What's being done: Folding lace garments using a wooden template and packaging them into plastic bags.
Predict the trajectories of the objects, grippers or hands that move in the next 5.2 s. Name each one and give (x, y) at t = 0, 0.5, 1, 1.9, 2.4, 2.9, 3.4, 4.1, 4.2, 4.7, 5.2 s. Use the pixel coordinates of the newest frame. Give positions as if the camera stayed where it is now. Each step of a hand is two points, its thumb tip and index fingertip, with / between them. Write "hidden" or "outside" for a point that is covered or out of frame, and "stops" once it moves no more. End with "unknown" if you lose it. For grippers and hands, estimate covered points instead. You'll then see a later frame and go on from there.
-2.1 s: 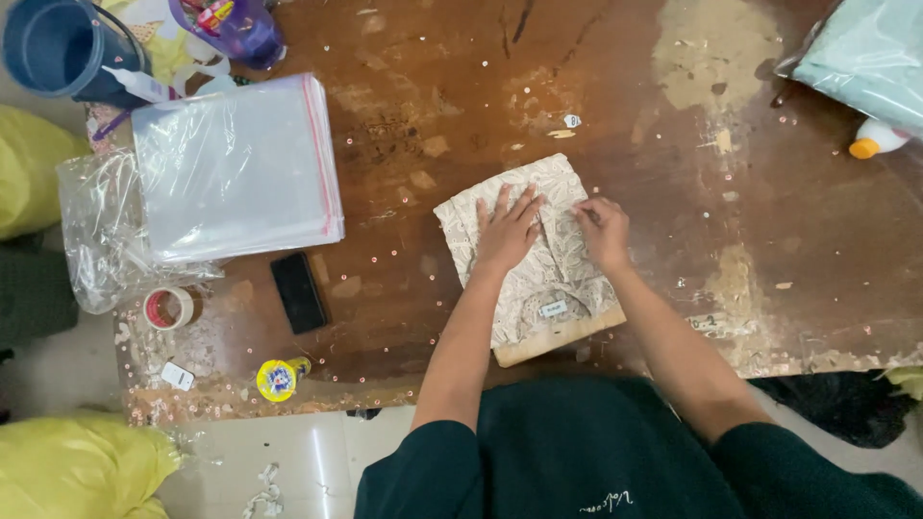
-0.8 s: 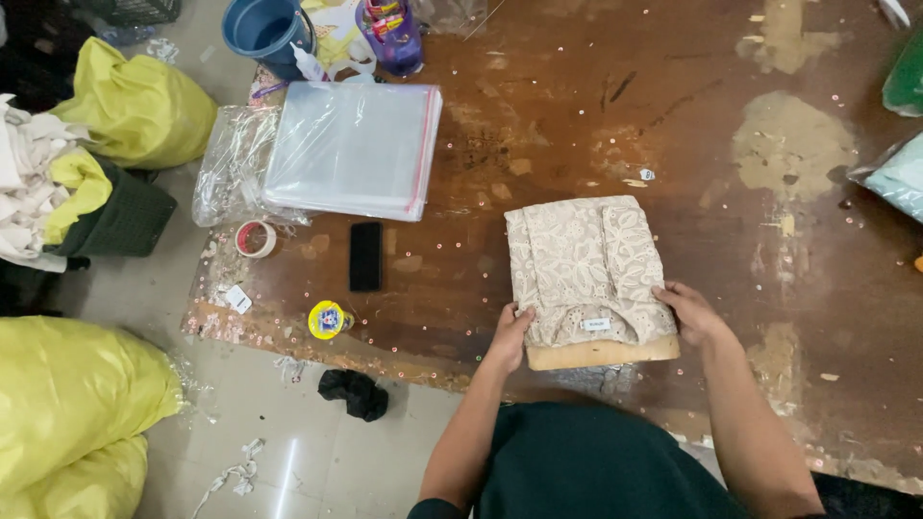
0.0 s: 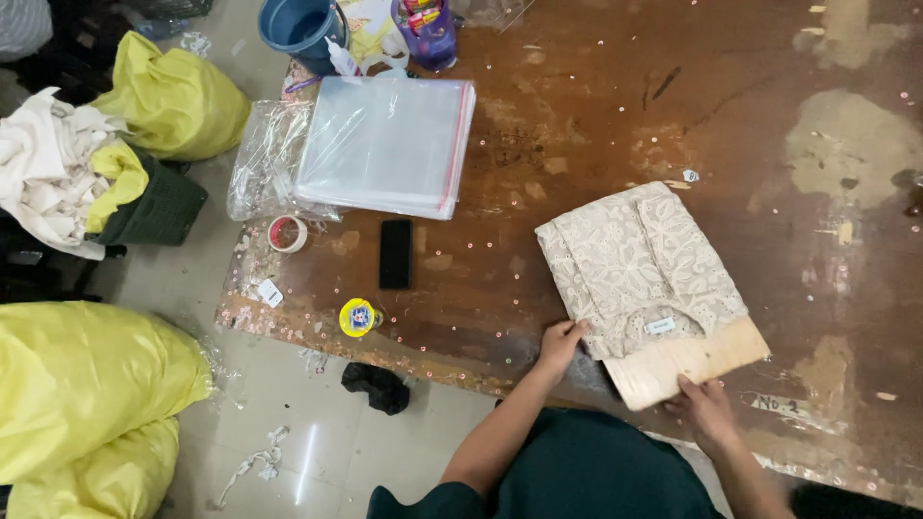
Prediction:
beige lace garment: (639, 270) (634, 271) (620, 283) (634, 293) (609, 283) (621, 294) (759, 393) (694, 387) (679, 387) (648, 325) (657, 297)
wooden template board: (681, 356) (846, 352) (831, 255) stops
clear plastic bag: (385, 147) (385, 147) (385, 147) (385, 147) (380, 143) (490, 188) (598, 284) (632, 260) (644, 272) (633, 265) (660, 278)
left hand: (586, 320)/(591, 324) (586, 320)/(561, 309) (579, 310)/(556, 301) (614, 361)/(630, 345) (425, 189)/(418, 184) (499, 250)/(496, 249) (616, 361)/(609, 351) (680, 306)/(701, 305) (672, 311)/(694, 316) (694, 355)/(707, 343) (714, 402)/(732, 386)
right hand: (681, 377)/(686, 367) (841, 409)/(872, 406) (661, 266)/(678, 259) (614, 306)/(644, 309) (587, 286)/(621, 294) (609, 300)/(635, 311) (737, 391)/(760, 416) (710, 412)/(723, 396) (688, 402)/(700, 385) (664, 358)/(674, 355) (654, 332)/(668, 317)

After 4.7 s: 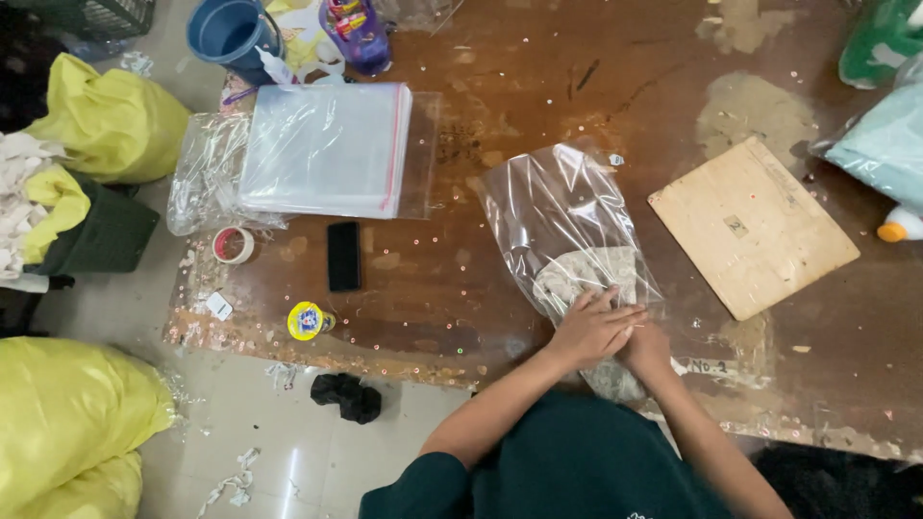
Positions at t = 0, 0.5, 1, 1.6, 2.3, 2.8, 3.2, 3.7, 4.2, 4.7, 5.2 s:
beige lace garment: (591, 303) (593, 274) (600, 285) (587, 289) (600, 289) (565, 264) (563, 238) (613, 264) (594, 236) stops
clear plastic bag: (568, 245) (587, 253) (614, 287) (581, 283) (592, 283) (565, 264) (560, 237) (612, 261) (594, 245) (593, 244) (593, 252)
left hand: (627, 324)/(640, 311) (643, 364)/(659, 348) (592, 326)/(599, 335) (581, 267)/(570, 243) (562, 284)/(539, 258) (569, 341)/(546, 334) (607, 295)/(598, 274) (573, 350)/(560, 303) (548, 331)/(560, 299) (546, 332)/(526, 307) (538, 338)/(541, 324)
right hand: (608, 332)/(618, 329) (593, 307)/(606, 292) (600, 295)/(618, 285) (579, 279)/(600, 244) (572, 374)/(577, 334) (564, 346)/(573, 304) (605, 320)/(605, 310) (631, 344)/(631, 346) (621, 329)/(643, 313) (605, 331)/(616, 318) (545, 349)/(547, 341)

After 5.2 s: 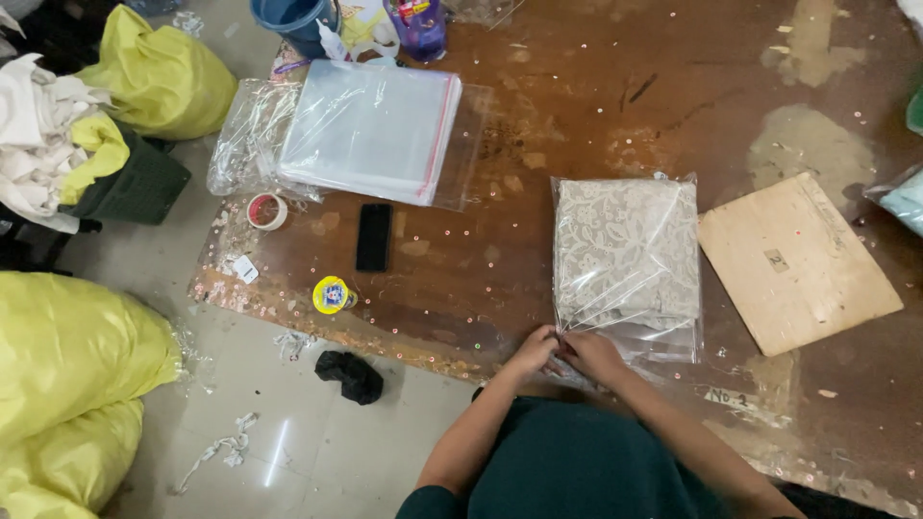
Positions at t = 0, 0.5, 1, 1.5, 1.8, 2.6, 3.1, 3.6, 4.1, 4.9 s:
beige lace garment: (626, 254) (629, 250) (629, 251) (619, 247) (619, 249) (620, 249) (617, 269) (635, 256) (611, 273) (611, 286)
clear plastic bag: (626, 267) (630, 265) (630, 266) (619, 257) (618, 261) (620, 255) (617, 269) (635, 256) (611, 273) (611, 286)
left hand: (558, 344)/(562, 330) (572, 330)/(572, 332) (566, 332)/(570, 334) (533, 305)/(540, 315) (533, 309)/(534, 298) (519, 337)/(548, 327) (542, 307)/(535, 303) (620, 310)/(623, 297) (593, 303)/(589, 278) (604, 289)/(606, 262)
right hand: (563, 356)/(565, 348) (567, 352)/(565, 337) (570, 358)/(570, 349) (677, 370)/(673, 373) (891, 413)/(888, 398) (678, 376)/(666, 352) (678, 335)/(689, 333) (621, 339)/(650, 318) (606, 336)/(610, 319) (604, 304)/(613, 275)

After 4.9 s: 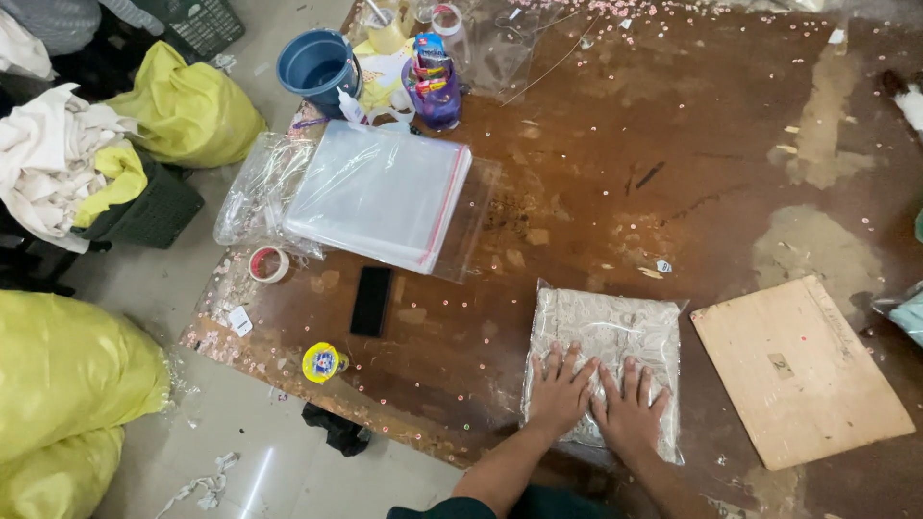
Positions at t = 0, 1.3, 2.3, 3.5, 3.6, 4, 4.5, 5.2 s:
beige lace garment: (606, 363) outside outside hidden hidden hidden hidden hidden
clear plastic bag: (606, 363) outside outside hidden hidden hidden hidden hidden
left hand: (592, 387)/(596, 357) (555, 425)/(548, 389) (564, 440)/(555, 394) outside outside outside outside outside
right hand: (593, 397)/(603, 366) (576, 260)/(578, 239) (596, 491)/(596, 450) outside outside outside outside outside

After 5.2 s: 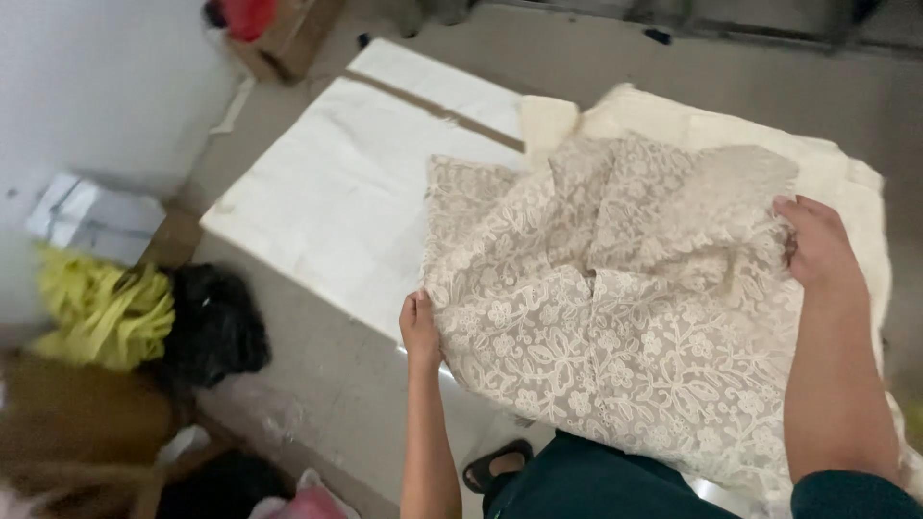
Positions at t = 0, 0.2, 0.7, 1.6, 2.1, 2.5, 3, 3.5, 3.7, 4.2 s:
beige lace garment: (613, 303) (502, 354) (131, 510) outside outside outside outside outside outside outside
left hand: (420, 295)/(428, 315) (288, 427)/(311, 427) outside unknown
right hand: (768, 209)/(791, 212) (619, 226)/(637, 231) (63, 329)/(69, 324) unknown

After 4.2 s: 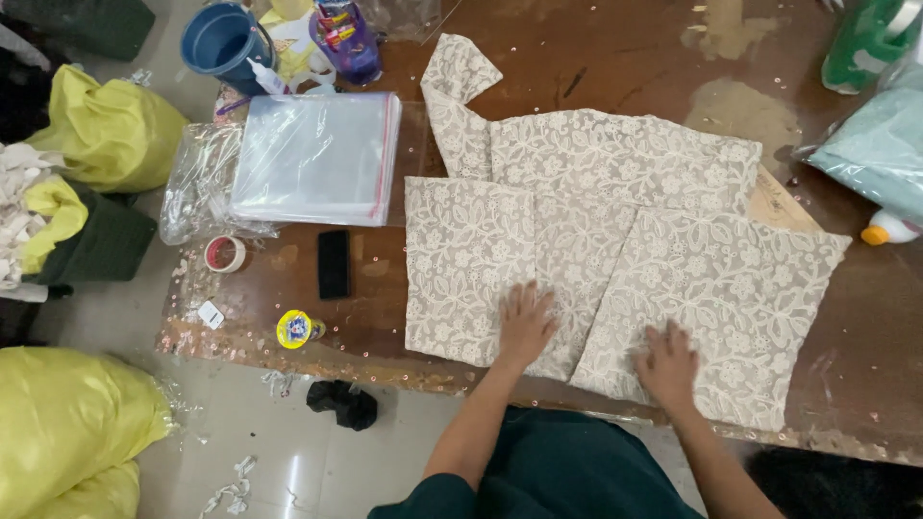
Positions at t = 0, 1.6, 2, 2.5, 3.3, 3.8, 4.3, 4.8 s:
wooden template board: (776, 205) (904, 72) (580, 296) (599, 172) (599, 166) (606, 153) stops
beige lace garment: (609, 262) (589, 262) (589, 262) (589, 262) (589, 262) (581, 269) (601, 270) (602, 262)
left hand: (555, 318)/(552, 292) (573, 318)/(564, 288) (521, 310)/(514, 297) (548, 206)/(530, 186) (457, 336)/(457, 323) (412, 324)/(409, 317) (516, 344)/(537, 314) (515, 313)/(523, 301)
right hand: (640, 353)/(648, 325) outside (635, 314)/(640, 314) (636, 203)/(647, 183) (561, 250)/(571, 222) (443, 328)/(441, 312) (537, 261)/(528, 249) (595, 253)/(616, 239)

